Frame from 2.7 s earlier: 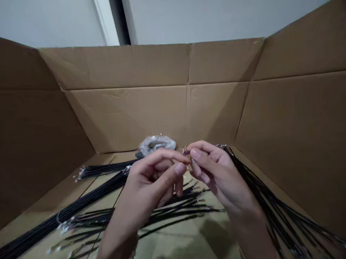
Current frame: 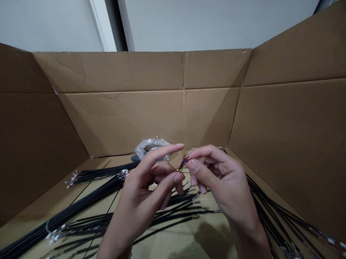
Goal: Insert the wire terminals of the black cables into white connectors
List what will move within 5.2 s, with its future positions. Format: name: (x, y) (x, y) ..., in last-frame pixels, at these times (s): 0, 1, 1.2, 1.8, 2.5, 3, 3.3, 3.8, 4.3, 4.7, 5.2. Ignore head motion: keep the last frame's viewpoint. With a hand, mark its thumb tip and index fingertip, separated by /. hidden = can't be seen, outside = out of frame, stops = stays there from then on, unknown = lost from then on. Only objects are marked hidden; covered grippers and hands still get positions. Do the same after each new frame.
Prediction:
black cable with colored wires: (181, 167) (173, 167) (171, 166) (167, 169) (170, 173) (169, 173) (162, 177) (148, 177) (158, 189) (159, 188) (166, 179)
left hand: (184, 171)/(184, 149) (173, 158)/(175, 162) (171, 159)/(171, 162) (168, 160)/(168, 164) (170, 166)/(169, 169) (169, 166)/(169, 171) (158, 159)/(162, 169) (145, 152)/(150, 156) (156, 162)/(162, 175) (157, 163)/(161, 158) (165, 170)/(176, 172)
right hand: (182, 161)/(187, 165) (183, 159)/(187, 168) (182, 159)/(186, 168) (184, 155)/(187, 165) (173, 165)/(176, 166) (173, 166)/(176, 173) (171, 166)/(174, 173) (157, 182)/(160, 184) (163, 174)/(167, 169) (160, 175)/(169, 176) (162, 173)/(172, 170)

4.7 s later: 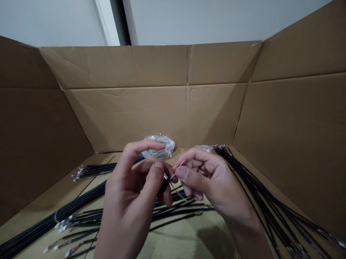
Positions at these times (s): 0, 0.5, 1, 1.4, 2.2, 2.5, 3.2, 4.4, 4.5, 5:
black cable with colored wires: (165, 184) (172, 175) (168, 179) (173, 173) (169, 184) (169, 184) (160, 183) (146, 191) stops
small white connector: hidden hidden hidden hidden hidden hidden (187, 168) (185, 158) (189, 153) (188, 158)
left hand: (163, 158)/(166, 154) (171, 166)/(182, 169) (168, 163)/(176, 162) (160, 175)/(183, 157) (194, 168)/(187, 156) (189, 173)/(184, 163) (174, 173)/(176, 163) (174, 165)/(181, 178) (174, 164)/(181, 176) (172, 164)/(178, 174)
right hand: (166, 171)/(175, 172) (168, 169)/(178, 166) (175, 161)/(179, 166) (179, 157)/(184, 162) (180, 161)/(187, 167) (181, 160)/(187, 168) (177, 155)/(182, 163) (178, 145)/(177, 147) (184, 142)/(186, 150) (187, 146)/(183, 154)

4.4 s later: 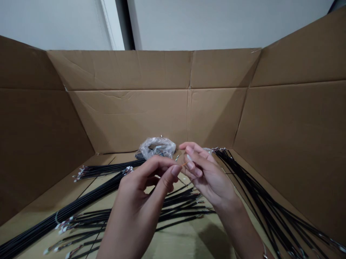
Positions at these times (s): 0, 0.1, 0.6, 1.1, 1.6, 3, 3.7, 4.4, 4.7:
black cable with colored wires: (153, 190) (153, 190) (153, 188) (153, 186) stops
small white connector: (189, 159) (193, 155) (193, 159) (188, 161) (187, 162) (186, 163) (185, 161) stops
left hand: (180, 165)/(186, 178) (180, 165)/(186, 176) (177, 164)/(183, 174) (176, 167)/(182, 176) (176, 164)/(182, 175) (176, 164)/(179, 178) (177, 164)/(184, 172) (179, 161)/(186, 165) (177, 163)/(186, 171)
right hand: (183, 147)/(182, 148) (189, 144)/(191, 151) (193, 147)/(188, 155) (187, 155)/(185, 156) (186, 157)/(185, 157) (186, 158)/(184, 159) (182, 159)/(182, 157) (180, 161)/(182, 160) (179, 161)/(183, 163)

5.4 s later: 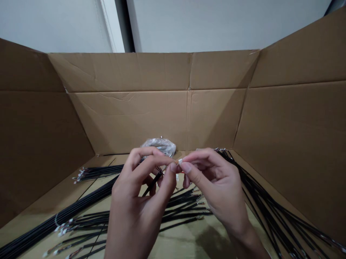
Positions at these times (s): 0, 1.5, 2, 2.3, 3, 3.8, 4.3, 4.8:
left hand: (173, 164)/(179, 171) (173, 166)/(178, 176) (173, 165)/(181, 175) (173, 163)/(180, 173) (173, 164)/(181, 174) (172, 163)/(180, 174) (172, 165)/(179, 175) (174, 167)/(170, 144)
right hand: (178, 164)/(184, 166) (177, 165)/(182, 167) (177, 165)/(183, 168) (176, 164)/(181, 164) (177, 171)/(180, 166) (178, 171)/(180, 168) (179, 171)/(179, 167) (181, 166)/(180, 163)

